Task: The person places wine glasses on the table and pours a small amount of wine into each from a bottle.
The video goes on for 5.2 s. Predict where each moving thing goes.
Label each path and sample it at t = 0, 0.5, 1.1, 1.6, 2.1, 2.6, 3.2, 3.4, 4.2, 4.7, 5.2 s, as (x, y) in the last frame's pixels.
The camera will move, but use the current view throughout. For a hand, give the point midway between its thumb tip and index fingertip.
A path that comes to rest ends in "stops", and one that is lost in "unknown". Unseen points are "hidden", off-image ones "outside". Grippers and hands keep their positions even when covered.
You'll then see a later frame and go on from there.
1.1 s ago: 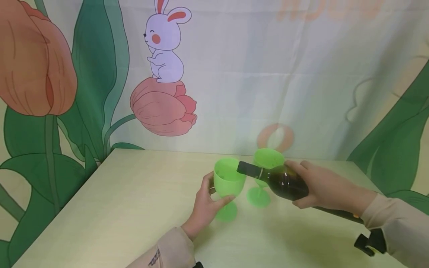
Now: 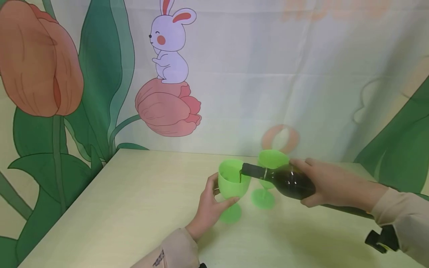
dark green wine bottle: (300, 185) (301, 184) (300, 185) (301, 184) (299, 185) (299, 187) (305, 191) (306, 194) (309, 195) (313, 191) (320, 182)
right hand: (289, 179) (289, 179) (289, 179) (288, 179) (287, 179) (284, 181) (287, 187) (288, 188) (289, 187) (295, 180) (305, 170)

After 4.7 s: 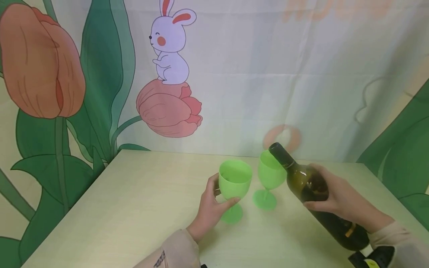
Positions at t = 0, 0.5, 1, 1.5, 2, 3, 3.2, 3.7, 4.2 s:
dark green wine bottle: (315, 192) (321, 183) (324, 174) (326, 170) stops
right hand: (297, 181) (307, 171) (314, 163) stops

